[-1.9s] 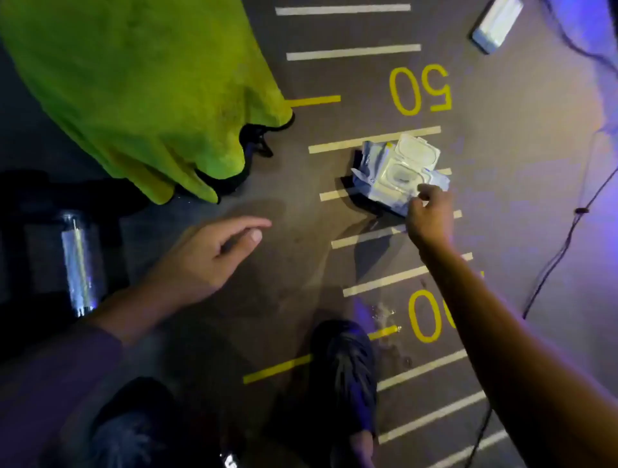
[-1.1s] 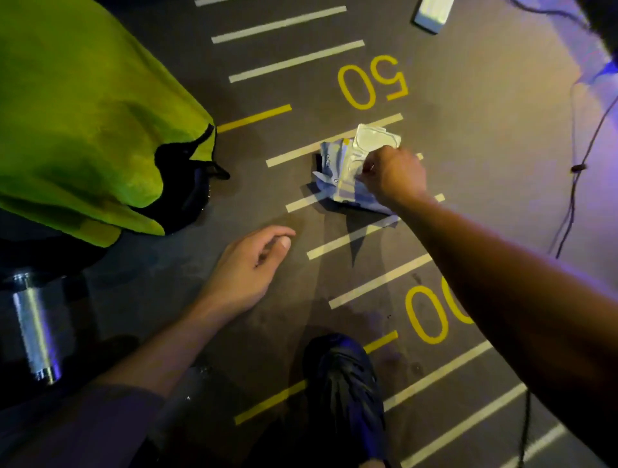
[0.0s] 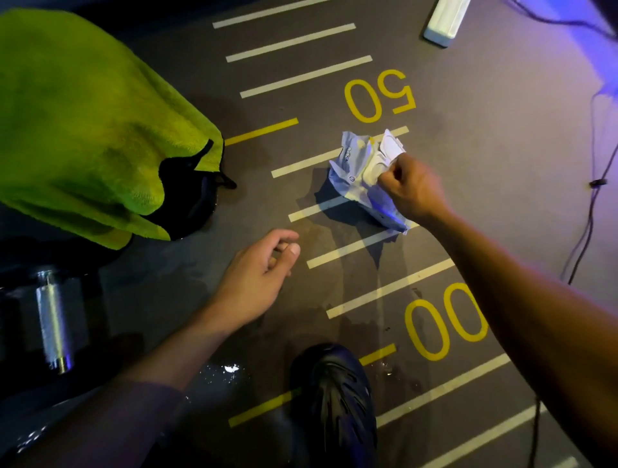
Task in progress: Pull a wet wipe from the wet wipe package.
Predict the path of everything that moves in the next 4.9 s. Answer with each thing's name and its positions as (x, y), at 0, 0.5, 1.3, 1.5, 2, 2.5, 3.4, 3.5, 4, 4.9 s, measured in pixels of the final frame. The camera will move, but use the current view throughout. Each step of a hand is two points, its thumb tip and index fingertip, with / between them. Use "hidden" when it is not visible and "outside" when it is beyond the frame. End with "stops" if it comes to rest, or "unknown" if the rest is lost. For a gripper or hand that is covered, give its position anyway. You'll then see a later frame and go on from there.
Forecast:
blue wet wipe package: (369, 181) (353, 203) (335, 208) (342, 211) (349, 205) (341, 209) (365, 198) stops
white wet wipe: hidden hidden hidden (348, 194) (356, 176) (352, 186) (373, 170) (375, 170) (365, 173) (395, 167)
left hand: (293, 244)/(298, 235) (297, 253)/(304, 247) (330, 237)/(325, 201) (332, 228)/(325, 195) (336, 212)/(333, 191) (336, 226)/(332, 202) (361, 217)/(351, 185) (362, 217)/(351, 185) (377, 186)/(378, 192) (373, 204)/(386, 202)
right hand: (385, 174)/(389, 181) (366, 181)/(377, 188) (349, 191)/(353, 204) (355, 182)/(358, 203) (374, 166)/(378, 167) (357, 195)/(361, 200) (383, 176)/(383, 187) (391, 167)/(392, 178) (382, 182)/(381, 186) (430, 130)/(429, 132)

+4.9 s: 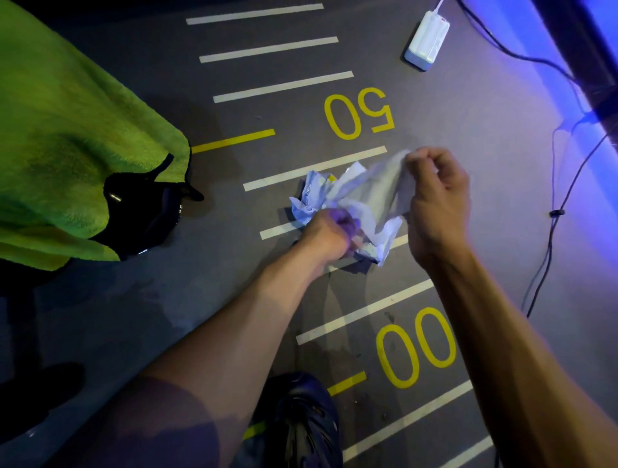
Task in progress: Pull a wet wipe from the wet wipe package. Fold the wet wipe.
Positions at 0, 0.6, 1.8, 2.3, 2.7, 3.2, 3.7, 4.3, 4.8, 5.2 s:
white wet wipe: (373, 193) (83, 348) outside outside outside outside outside outside outside outside
left hand: (349, 227)/(361, 227) (64, 371)/(105, 324) outside outside outside outside outside outside outside outside
right hand: (409, 160)/(408, 163) (131, 317)/(107, 325) outside outside (3, 394)/(7, 402) outside outside outside outside outside

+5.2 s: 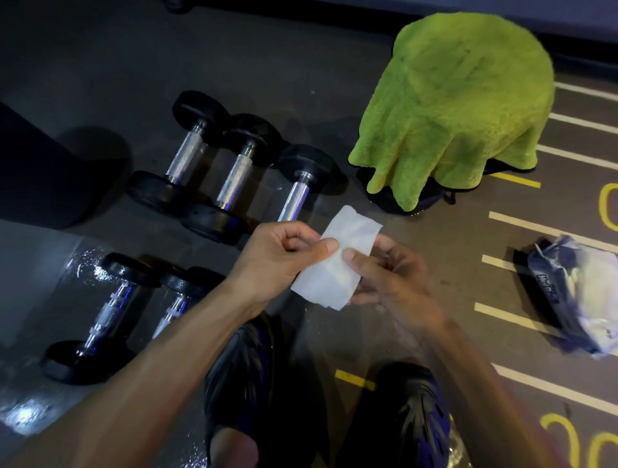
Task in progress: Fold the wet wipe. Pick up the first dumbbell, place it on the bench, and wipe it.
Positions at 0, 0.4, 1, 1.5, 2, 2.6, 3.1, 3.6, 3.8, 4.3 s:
white wet wipe: (337, 258) (338, 261) (348, 227) (347, 222) (542, 125) outside outside outside (593, 22) outside
black dumbbell with chrome handle: (294, 204) (294, 204) (294, 204) (292, 210) outside outside outside outside outside outside
left hand: (334, 244)/(325, 253) (314, 237)/(327, 246) (301, 177)/(294, 184) (308, 177)/(307, 194) outside outside outside outside outside outside
right hand: (348, 253)/(343, 244) (376, 248)/(349, 243) (357, 212)/(351, 218) (360, 212)/(350, 208) (582, 115)/(542, 121) outside outside outside (574, 15)/(554, 30) (514, 14)/(496, 19)

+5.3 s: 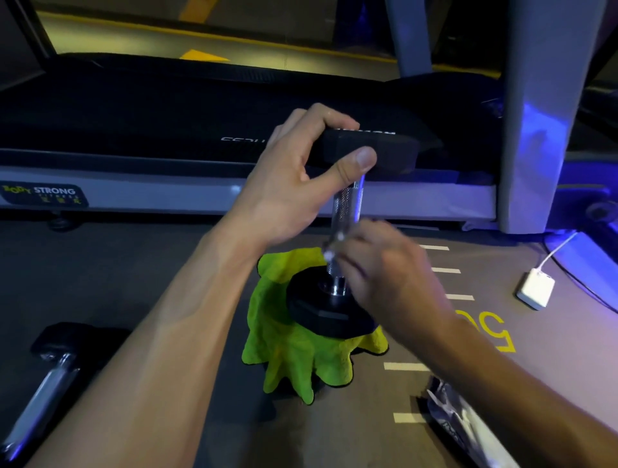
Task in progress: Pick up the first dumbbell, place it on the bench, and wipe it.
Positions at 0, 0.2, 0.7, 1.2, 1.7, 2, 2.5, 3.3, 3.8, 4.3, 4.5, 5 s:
white wet wipe: (333, 251) (333, 238) (333, 237) (317, 199) (338, 201) (341, 191) (332, 252) (343, 270) (312, 288) (343, 237) (324, 243) (334, 196)
black dumbbell with chrome handle: (344, 230) (342, 228) (334, 225) (327, 224) (334, 224) (339, 227) (344, 225) (334, 230) (327, 226) (331, 228) (331, 227) (335, 231)
left hand: (370, 147)/(358, 131) (368, 143)/(355, 129) (337, 129)/(338, 122) (316, 120)/(328, 120) (326, 122)/(337, 120) (335, 122)/(344, 121) (353, 125)/(359, 124) (329, 132)/(339, 128) (308, 132)/(320, 127) (314, 130)/(325, 128) (315, 130)/(328, 128) (323, 134)/(335, 129)
right hand: (338, 256)/(328, 254) (346, 246)/(333, 238) (347, 253)/(330, 236) (337, 206)/(322, 189) (347, 240)/(325, 220) (347, 226)/(327, 206) (350, 273)/(326, 279) (358, 268)/(341, 265) (318, 285)/(319, 294) (364, 254)/(351, 249) (333, 253)/(324, 249) (342, 209)/(333, 192)

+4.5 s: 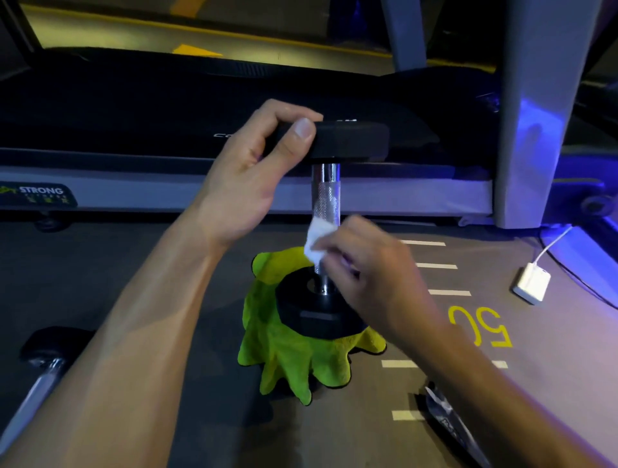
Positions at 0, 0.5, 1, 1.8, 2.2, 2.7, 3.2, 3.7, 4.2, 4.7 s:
white wet wipe: (320, 241) (329, 193) (327, 212) (325, 284) (345, 278) (334, 221) (321, 235) (333, 204) (302, 286) (317, 266)
black dumbbell with chrome handle: (326, 226) (330, 230) (327, 232) (323, 232) (325, 233) (326, 235) (325, 231) (325, 232) (327, 234) (318, 238)
left hand: (308, 123)/(322, 121) (317, 127)/(330, 123) (306, 132)/(320, 127) (340, 147)/(309, 141) (346, 148)/(309, 142) (344, 149)/(313, 141) (332, 139)/(308, 130) (335, 138)/(311, 129) (341, 144)/(323, 137) (323, 150)/(313, 134)
right hand: (329, 251)/(319, 248) (337, 206)/(328, 189) (328, 223)/(322, 210) (337, 287)/(318, 290) (351, 284)/(339, 296) (343, 222)/(336, 215) (313, 240)/(311, 233) (335, 193)/(330, 185) (304, 284)/(291, 292) (320, 266)/(315, 263)

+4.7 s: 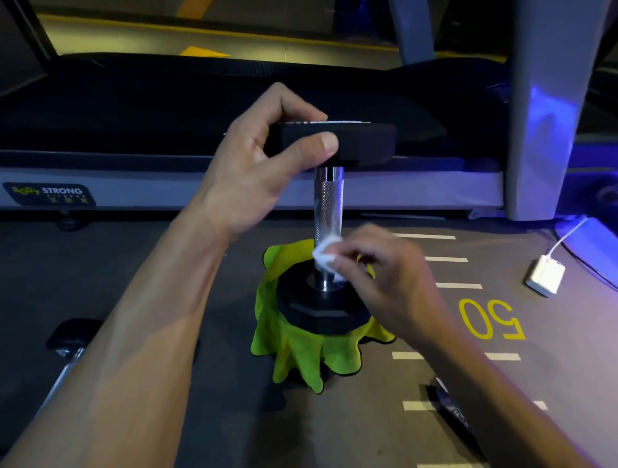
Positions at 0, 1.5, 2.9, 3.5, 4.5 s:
white wet wipe: (327, 255) (329, 265) (328, 220) (325, 251) (322, 268)
black dumbbell with chrome handle: (328, 225) (330, 222) (327, 215) (324, 213) (330, 223)
left hand: (331, 140)/(322, 125) (338, 127)/(332, 121) (328, 124)/(318, 117) (320, 121)/(312, 115) (335, 131)/(334, 125)
right hand: (330, 255)/(325, 252) (331, 269)/(328, 268) (342, 225)/(330, 219) (341, 254)/(324, 246) (338, 266)/(322, 264)

